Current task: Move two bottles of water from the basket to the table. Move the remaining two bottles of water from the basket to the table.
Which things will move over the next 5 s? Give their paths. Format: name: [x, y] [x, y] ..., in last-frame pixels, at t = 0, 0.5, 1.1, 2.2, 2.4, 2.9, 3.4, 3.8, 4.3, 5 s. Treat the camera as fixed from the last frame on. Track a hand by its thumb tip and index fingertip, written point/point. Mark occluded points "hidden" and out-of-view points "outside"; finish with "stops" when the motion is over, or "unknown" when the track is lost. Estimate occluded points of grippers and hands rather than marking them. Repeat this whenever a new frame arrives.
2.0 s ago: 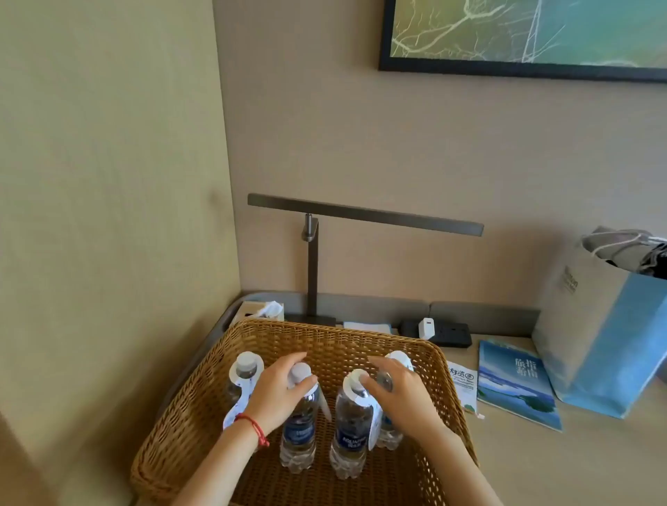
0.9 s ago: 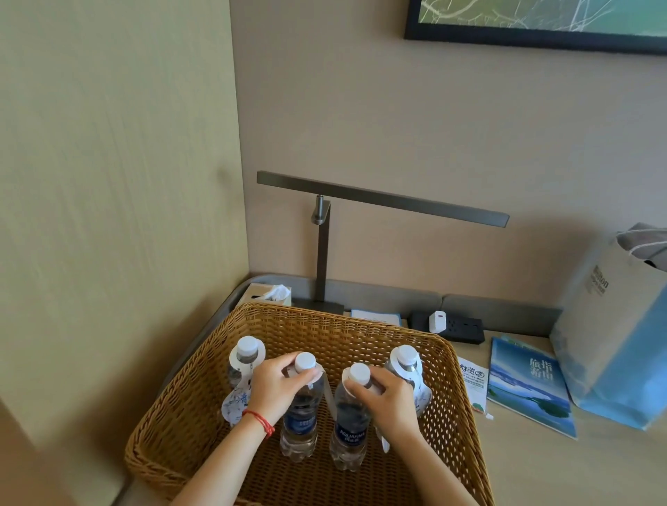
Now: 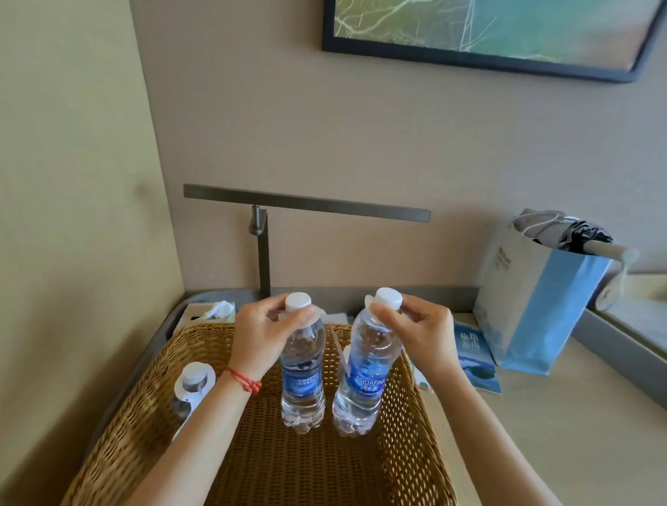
clear water bottle with blue label: [301, 370] [446, 378] [584, 405] [530, 381] [525, 381] [516, 383] stops
clear water bottle with blue label: [369, 367] [528, 378] [652, 414] [576, 387] [567, 386] [563, 386] [558, 390] stops
white paper bottle hang tag: [336, 343] [485, 336] [609, 352] [553, 351] [558, 357] [553, 357] [550, 362] [550, 362] [550, 362] hidden
white paper bottle hang tag: hidden hidden outside [665, 378] [654, 377] [652, 373] [650, 369] [650, 369] [650, 369] hidden
left hand: [318, 307]/[307, 296] [459, 307]/[448, 295] [609, 341]/[597, 333] [548, 347]/[545, 334] [544, 348]/[535, 332] [539, 349]/[524, 336] [543, 347]/[519, 328] [540, 363]/[518, 344] [489, 408]/[450, 396] [324, 474]/[289, 445]
right hand: [375, 303]/[381, 319] [555, 308]/[552, 321] outside [600, 345]/[629, 358] [595, 345]/[609, 355] [598, 347]/[605, 344] [611, 338]/[603, 327] [596, 346]/[588, 328] [537, 375]/[524, 351] [421, 411]/[415, 382]

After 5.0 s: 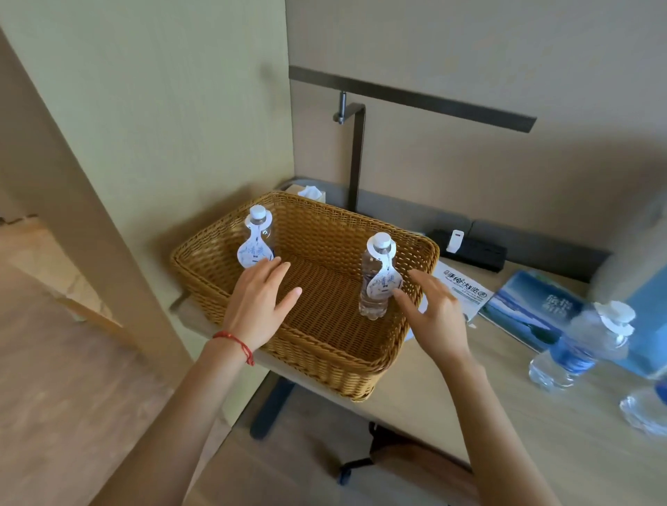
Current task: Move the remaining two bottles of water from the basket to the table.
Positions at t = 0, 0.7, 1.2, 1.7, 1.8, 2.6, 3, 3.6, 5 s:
clear water bottle with blue label: [260, 241] [260, 241] [260, 241] [260, 241] [260, 241] [263, 251] [265, 252] [277, 243] [453, 384]
clear water bottle with blue label: [377, 279] [377, 279] [374, 273] [348, 275] [335, 271] [316, 259] [319, 259] [327, 255] outside
white paper bottle hang tag: [254, 245] [254, 245] [254, 245] [254, 245] [254, 245] [254, 252] [255, 248] [262, 236] [439, 380]
white paper bottle hang tag: [385, 276] [385, 276] [382, 277] [364, 276] [353, 271] [331, 259] [336, 260] [345, 260] outside
left hand: [296, 290]/[283, 265] [288, 249]/[279, 231] [292, 244]/[287, 226] [279, 235]/[274, 217] [272, 231]/[267, 215] [268, 222]/[265, 211] [270, 221]/[267, 215] [281, 202]/[278, 197] [539, 301]/[548, 284]
right hand: [396, 292]/[407, 272] [377, 243]/[392, 228] [368, 246]/[378, 235] [346, 240]/[352, 232] [336, 236]/[341, 229] [316, 227]/[321, 217] [321, 227]/[327, 217] [335, 218]/[343, 214] outside

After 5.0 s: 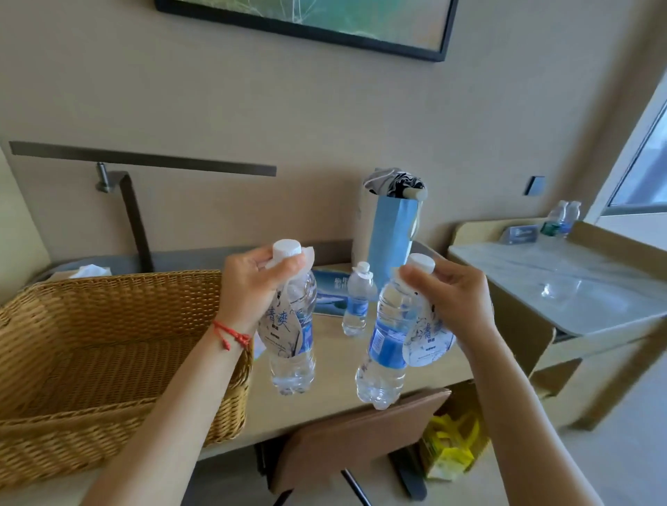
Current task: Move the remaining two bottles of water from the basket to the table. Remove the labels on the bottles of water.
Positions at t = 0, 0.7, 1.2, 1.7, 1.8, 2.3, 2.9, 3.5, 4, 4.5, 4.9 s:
clear water bottle with blue label: [290, 326] [370, 341] [343, 309] [330, 308] [332, 308] [333, 312] [329, 316] stops
clear water bottle with blue label: [394, 335] [490, 356] [429, 315] [420, 309] [421, 309] [424, 312] [427, 308] [428, 308] [424, 316] stops
white paper bottle hang tag: [280, 323] [374, 340] [345, 307] [333, 307] [334, 306] [335, 312] [333, 317] stops
white paper bottle hang tag: [428, 334] [514, 361] [446, 326] [432, 319] [432, 319] [437, 323] [441, 318] [438, 318] [438, 316] [445, 308] [453, 307]
left hand: [305, 255]/[306, 247] [389, 289]/[383, 284] [355, 277]/[350, 271] [343, 280]/[335, 271] [345, 279]/[336, 273] [347, 284]/[338, 273] [346, 289]/[331, 273] [415, 301]/[408, 286] [429, 311]/[421, 294] stops
right hand: [399, 266]/[403, 273] [487, 303]/[493, 306] [433, 290]/[435, 286] [419, 289]/[421, 285] [418, 290]/[420, 287] [422, 298]/[421, 290] [425, 296]/[423, 284] [448, 292]/[443, 292] [438, 290]/[435, 292] [437, 285]/[434, 288] [450, 286]/[448, 288]

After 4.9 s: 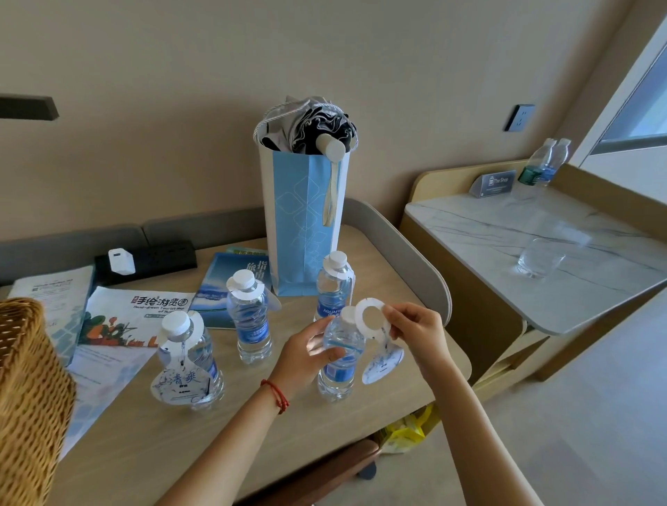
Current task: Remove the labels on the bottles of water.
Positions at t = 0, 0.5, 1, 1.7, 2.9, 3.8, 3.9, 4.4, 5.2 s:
white paper bottle hang tag: [350, 283] [350, 283] [350, 283] [350, 283] [359, 275] [382, 304] [384, 314] [377, 315] [377, 315]
white paper bottle hang tag: [381, 352] [401, 359] [396, 372] [398, 367] stops
left hand: [348, 348]/[339, 318] [353, 348]/[336, 316] [358, 345]/[335, 315] [334, 300]/[320, 289] [337, 289]/[324, 267] [336, 291]/[323, 269] [336, 292]/[322, 269] [339, 288]/[324, 268] [324, 301]/[310, 280]
right hand: [383, 307]/[378, 313] [407, 325]/[404, 330] [405, 342]/[402, 341] [384, 270]/[379, 275] [342, 246]/[341, 250] [381, 280]/[380, 285] [380, 285]/[380, 292] [379, 292]/[377, 292] [365, 267]/[363, 264]

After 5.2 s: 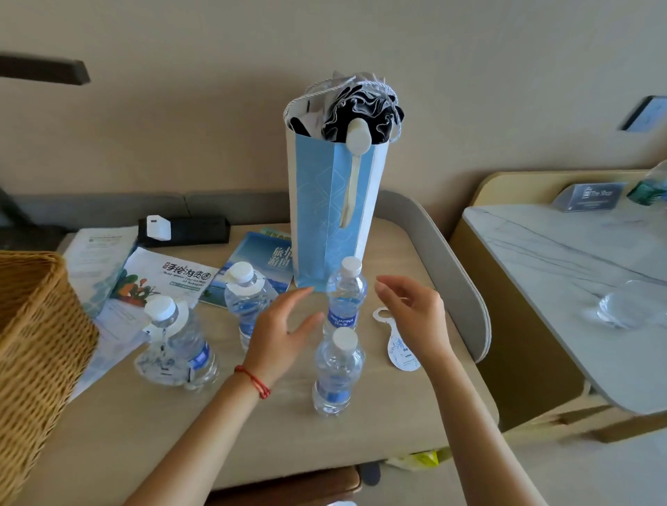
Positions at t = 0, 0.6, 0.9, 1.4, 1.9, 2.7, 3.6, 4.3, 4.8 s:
clear water bottle with blue label: [184, 344] [184, 344] [184, 344] [184, 343] [170, 349] [184, 351] [189, 346] stops
white paper bottle hang tag: [163, 357] [163, 357] [163, 357] [154, 357] [151, 356] [137, 353] [252, 415] [246, 412] [246, 412]
left hand: [322, 314]/[313, 287] [173, 357]/[158, 329] [126, 349]/[119, 319] [160, 340]/[160, 307] [137, 335]/[159, 304] [161, 339]/[167, 307] [159, 341]/[161, 307] [148, 280]/[181, 267] [233, 301]/[242, 277]
right hand: [376, 285]/[374, 281] [244, 330]/[249, 311] [206, 322]/[214, 309] [193, 306]/[177, 313] [178, 298]/[155, 299] [176, 314]/[157, 313] [286, 367]/[287, 367] [268, 304]/[261, 311] [268, 280]/[259, 290]

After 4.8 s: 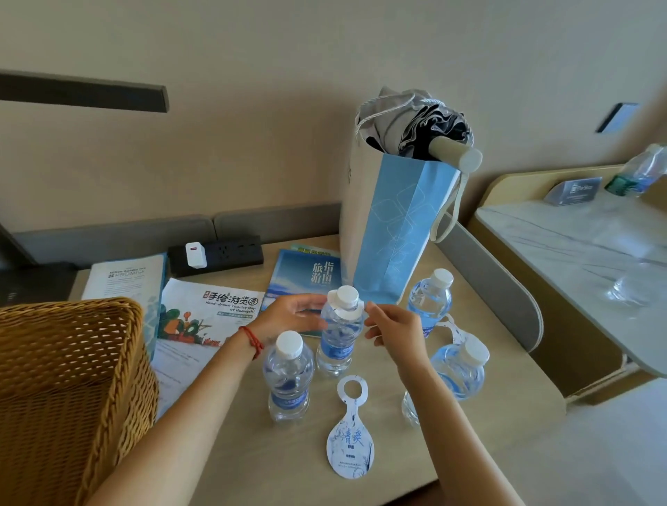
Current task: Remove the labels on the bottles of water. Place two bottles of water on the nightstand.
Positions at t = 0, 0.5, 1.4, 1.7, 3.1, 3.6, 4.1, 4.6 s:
white paper bottle hang tag: [360, 313] [353, 313] [369, 273] [354, 279] [376, 372] [372, 387] stops
left hand: [324, 326]/[334, 301] [331, 330]/[338, 298] [335, 325]/[342, 296] [336, 325]/[341, 301] [320, 306]/[320, 292] [274, 367]/[271, 329] [308, 388]/[277, 335] [301, 370]/[275, 334]
right hand: [367, 301]/[364, 312] [358, 301]/[356, 307] [347, 289]/[345, 293] [354, 287]/[351, 291] [364, 378]/[364, 377] [344, 329]/[360, 308] [329, 330]/[349, 295] [328, 321]/[344, 295]

